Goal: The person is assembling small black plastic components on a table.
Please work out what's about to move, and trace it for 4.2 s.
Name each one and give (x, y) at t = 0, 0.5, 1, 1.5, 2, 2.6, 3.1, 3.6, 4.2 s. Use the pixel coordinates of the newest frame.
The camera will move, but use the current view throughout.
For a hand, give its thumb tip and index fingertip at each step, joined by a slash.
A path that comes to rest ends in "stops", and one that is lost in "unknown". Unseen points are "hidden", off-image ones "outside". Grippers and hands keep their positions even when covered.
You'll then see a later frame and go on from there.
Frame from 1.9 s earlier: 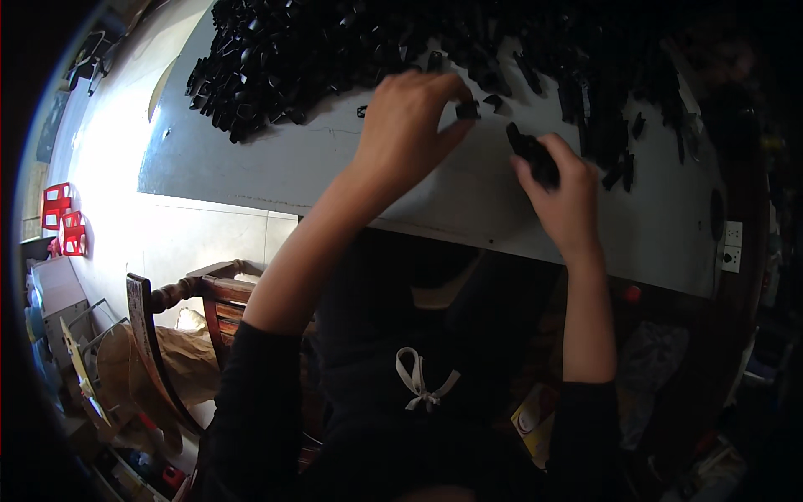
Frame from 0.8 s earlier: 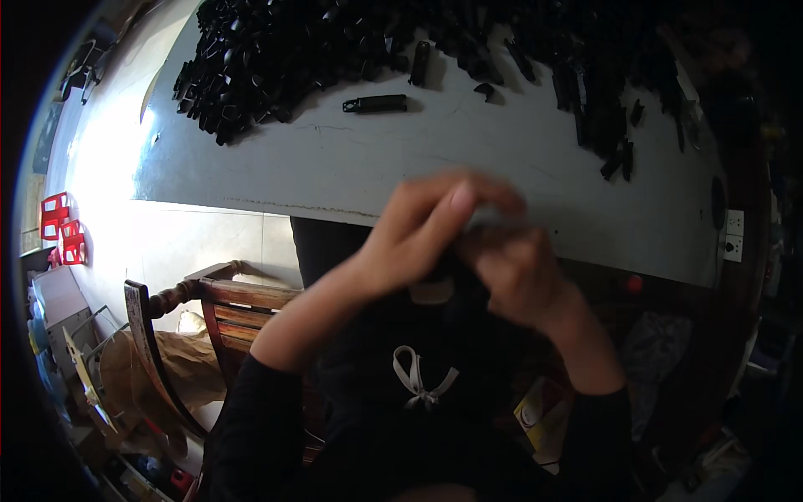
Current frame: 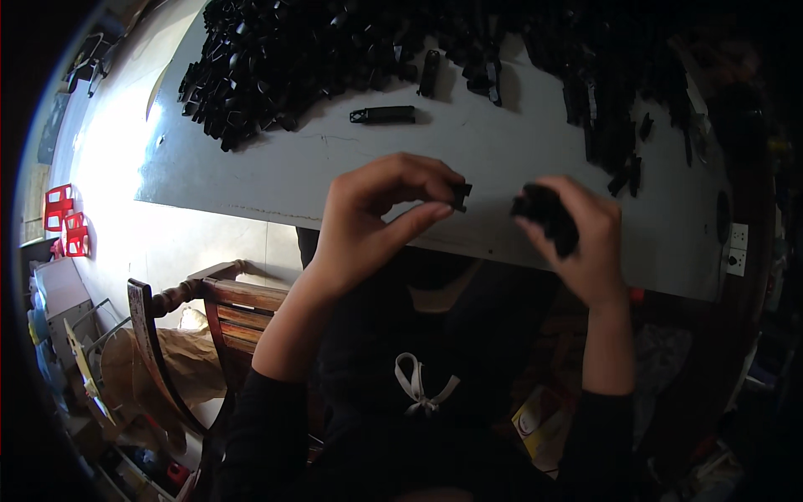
small black plastic cap: (460, 195) (465, 238) (465, 261) hidden hidden hidden hidden hidden hidden
long black plastic clip: (532, 206) (495, 264) (492, 284) hidden hidden hidden hidden hidden hidden
long black plastic clip: (383, 115) (383, 115) (383, 115) (383, 115) (383, 115) (431, 222) (443, 246) hidden hidden
left hand: (446, 211)/(451, 193) (447, 254)/(449, 245) (456, 283)/(451, 269) (442, 307)/(486, 317) (306, 123)/(288, 125) (390, 236)/(383, 228) (408, 263)/(392, 258) (384, 249)/(465, 254) (385, 90)/(381, 84)
right hand: (528, 210)/(532, 187) (504, 277)/(523, 247) (527, 277)/(524, 270) (446, 322)/(441, 316) (398, 173)/(392, 138) (440, 199)/(451, 212) (450, 224)/(468, 236) (394, 273)/(394, 259) (426, 79)/(432, 65)

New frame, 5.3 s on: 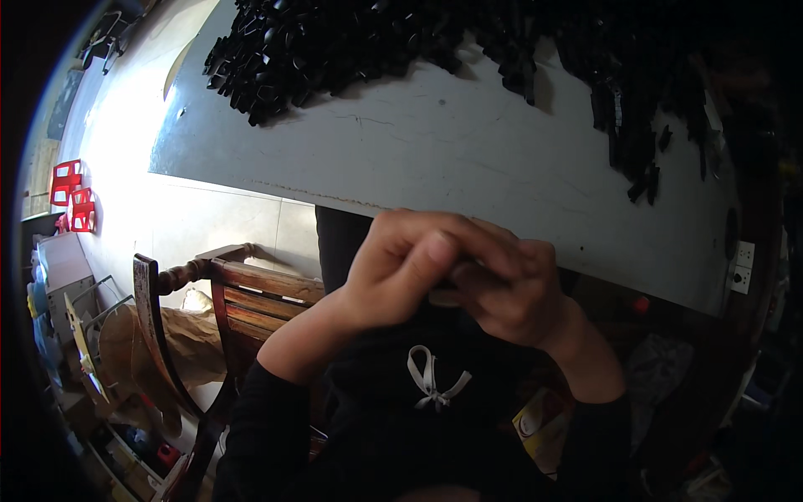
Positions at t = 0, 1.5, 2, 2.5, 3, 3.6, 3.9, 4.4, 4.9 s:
long black plastic clip: hidden (504, 215) (501, 259) (564, 229) hidden hidden hidden hidden hidden
small black plastic cap: hidden (488, 132) (488, 132) hidden hidden (505, 216) (506, 224) (513, 247) (513, 242)
long black plastic clip: hidden hidden hidden hidden (596, 141) (522, 229) (525, 240) (530, 260) (531, 257)
left hand: (451, 253)/(504, 264) (450, 214)/(448, 207) (485, 263)/(485, 248) (522, 161)/(529, 156) (482, 167)/(476, 155) (478, 228)/(482, 217) (482, 241)/(482, 230) (486, 253)/(484, 245) (491, 256)/(481, 249)
right hand: (442, 290)/(438, 269) (518, 230)/(515, 202) (497, 271)/(495, 242) (544, 232)/(562, 200) (594, 151)/(610, 150) (540, 250)/(541, 217) (542, 262)/(541, 229) (537, 274)/(539, 239) (545, 277)/(546, 242)

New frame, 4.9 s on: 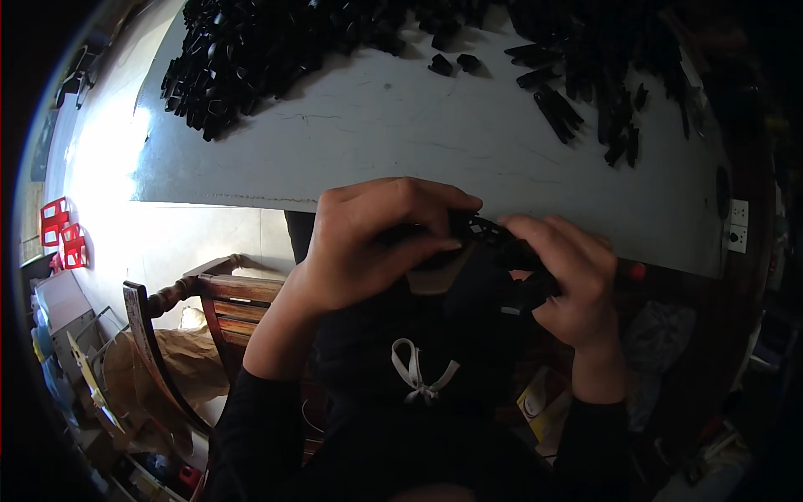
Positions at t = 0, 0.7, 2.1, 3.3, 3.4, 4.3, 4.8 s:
small black plastic cap: (440, 65) (440, 65) (466, 207) hidden hidden hidden hidden
long black plastic clip: (553, 118) (553, 118) (498, 218) hidden hidden hidden hidden
long black plastic clip: (566, 109) (566, 109) (566, 109) (566, 109) (566, 109) (501, 222) hidden
left hand: (449, 241)/(434, 234) (446, 249)/(503, 278) (444, 228)/(443, 219) (401, 50)/(391, 37) (399, 53)/(389, 41) (446, 222)/(447, 216) (471, 231)/(511, 273)
right hand: (516, 256)/(509, 218) (460, 292)/(444, 275) (524, 246)/(525, 210) (527, 173)/(542, 151) (544, 151)/(555, 134) (502, 232)/(513, 208) (444, 282)/(443, 255)

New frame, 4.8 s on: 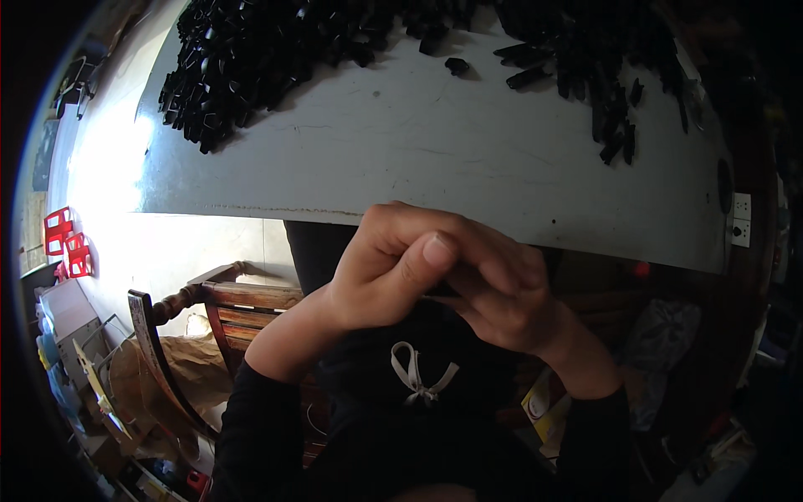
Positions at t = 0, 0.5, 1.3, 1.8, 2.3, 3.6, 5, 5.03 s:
small black plastic cap: (457, 67) (467, 104) (482, 176) hidden hidden hidden hidden hidden
long black plastic clip: (526, 78) (528, 83) (520, 191) hidden hidden hidden hidden hidden
left hand: (450, 238)/(497, 278) (458, 70)/(458, 65) (459, 194)/(463, 183) (508, 224)/(537, 240) (479, 38)/outside (414, 176)/(403, 166) (443, 315)/(480, 331) (440, 314)/(478, 334)
right hand: (436, 287)/(434, 261) (558, 102)/(542, 77) (529, 207)/(527, 178) (469, 252)/(469, 240) (614, 141)/(617, 134) (521, 194)/(527, 184) (443, 325)/(439, 313) (441, 326)/(436, 312)

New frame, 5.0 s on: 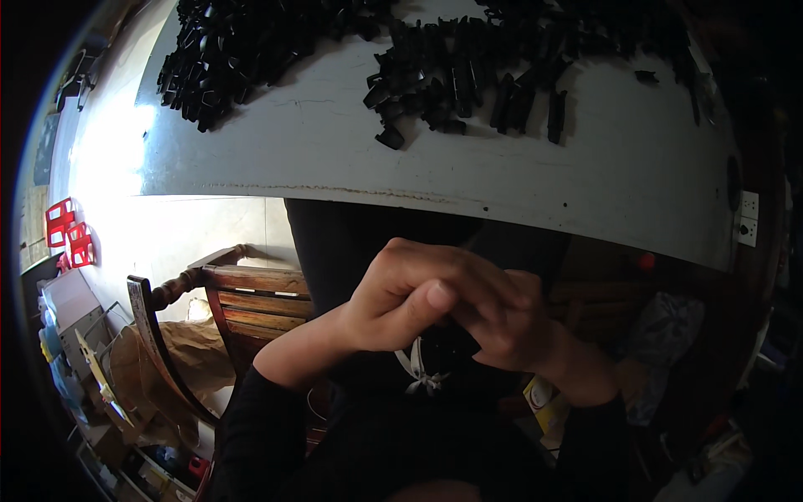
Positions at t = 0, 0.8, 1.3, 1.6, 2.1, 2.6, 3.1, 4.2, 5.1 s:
small black plastic cap: (389, 137) (403, 175) (446, 224) (446, 233) (441, 242) hidden hidden hidden hidden
long black plastic clip: (556, 115) (547, 156) (482, 226) (478, 233) (467, 248) hidden hidden hidden hidden
long black plastic clip: (519, 108) (519, 108) (519, 108) (519, 108) (519, 108) (519, 108) (533, 127) (486, 239) hidden
left hand: (448, 296)/(487, 319) (404, 183)/(391, 172) (431, 245)/(430, 233) (427, 247)/(429, 238) (430, 263)/(423, 255) (437, 307)/(487, 325) (456, 148)/(464, 135) (450, 249)/(465, 212) (479, 287)/(497, 278)
right hand: (446, 310)/(442, 296) (572, 171)/(551, 147) (505, 232)/(500, 195) (510, 234)/(506, 197) (510, 256)/(499, 229) (435, 315)/(423, 290) (529, 134)/(526, 111) (508, 261)/(510, 222) (444, 313)/(440, 289)

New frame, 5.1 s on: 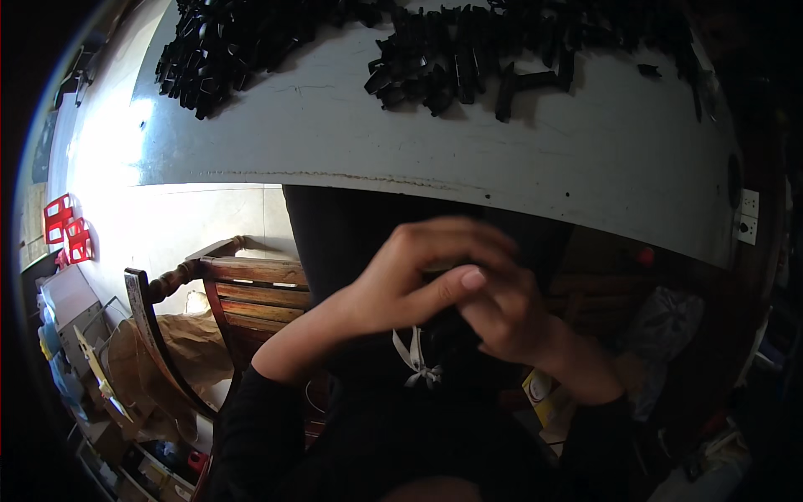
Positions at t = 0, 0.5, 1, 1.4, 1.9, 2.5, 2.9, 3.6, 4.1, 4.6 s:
long black plastic clip: (504, 94) (512, 93) (494, 197) (490, 214) hidden hidden hidden hidden hidden hidden
long black plastic clip: (536, 80) (536, 80) (536, 80) (536, 80) (536, 80) (528, 118) (493, 207) (485, 241) hidden hidden
long black plastic clip: (566, 70) (566, 70) (566, 70) (566, 70) (566, 70) (566, 70) (566, 70) (566, 70) (566, 70) (555, 117)
small black plastic cap: hidden hidden (389, 97) (389, 97) (389, 97) (398, 129) (444, 191) (457, 232) hidden hidden
small black plastic cap: hidden hidden hidden hidden hidden (373, 79) (373, 79) (373, 79) (373, 79) (399, 125)
left hand: (483, 274)/(501, 265) (435, 133)/(427, 125) (442, 208)/(440, 196) (441, 228)/(441, 219) (464, 246)/(502, 262) (398, 131)/(393, 123) (426, 215)/(425, 202) (449, 266)/(451, 233) (449, 195)/(463, 176) (395, 150)/(393, 138)
right hand: (446, 302)/(441, 277) (501, 103)/(520, 100) (513, 215)/(517, 181) (509, 229)/(509, 197) (434, 286)/(434, 269) (545, 133)/(547, 113) (490, 229)/(510, 189) (492, 261)/(495, 226) (486, 231)/(474, 210) (566, 134)/(556, 109)

